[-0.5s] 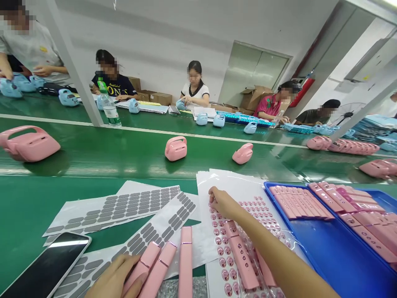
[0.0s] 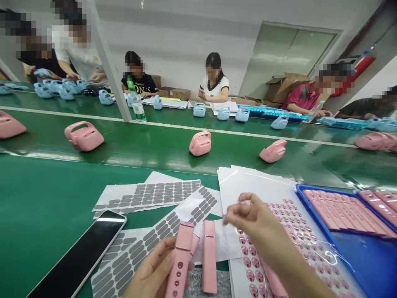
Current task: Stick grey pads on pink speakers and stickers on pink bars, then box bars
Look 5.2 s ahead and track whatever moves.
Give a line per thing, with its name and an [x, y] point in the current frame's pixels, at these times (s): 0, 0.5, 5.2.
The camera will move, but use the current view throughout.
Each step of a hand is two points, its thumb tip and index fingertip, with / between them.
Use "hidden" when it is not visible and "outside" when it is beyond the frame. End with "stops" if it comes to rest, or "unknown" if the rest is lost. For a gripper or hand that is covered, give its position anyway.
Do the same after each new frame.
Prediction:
pair of pink bars: [182, 261] [200, 274] [179, 258]
left hand: [176, 248]/[180, 242] [197, 261]/[198, 247] [182, 246]/[176, 233]
right hand: [228, 211]/[239, 200] [211, 240]/[225, 226] [237, 248]/[231, 246]

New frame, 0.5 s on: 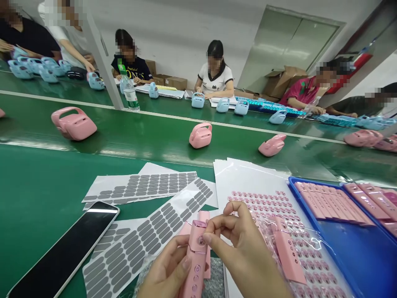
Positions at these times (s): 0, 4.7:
pair of pink bars: [195, 263] [175, 247]
left hand: [192, 250]/[194, 237] [177, 236]/[171, 224]
right hand: [207, 230]/[222, 217] [232, 237]/[226, 235]

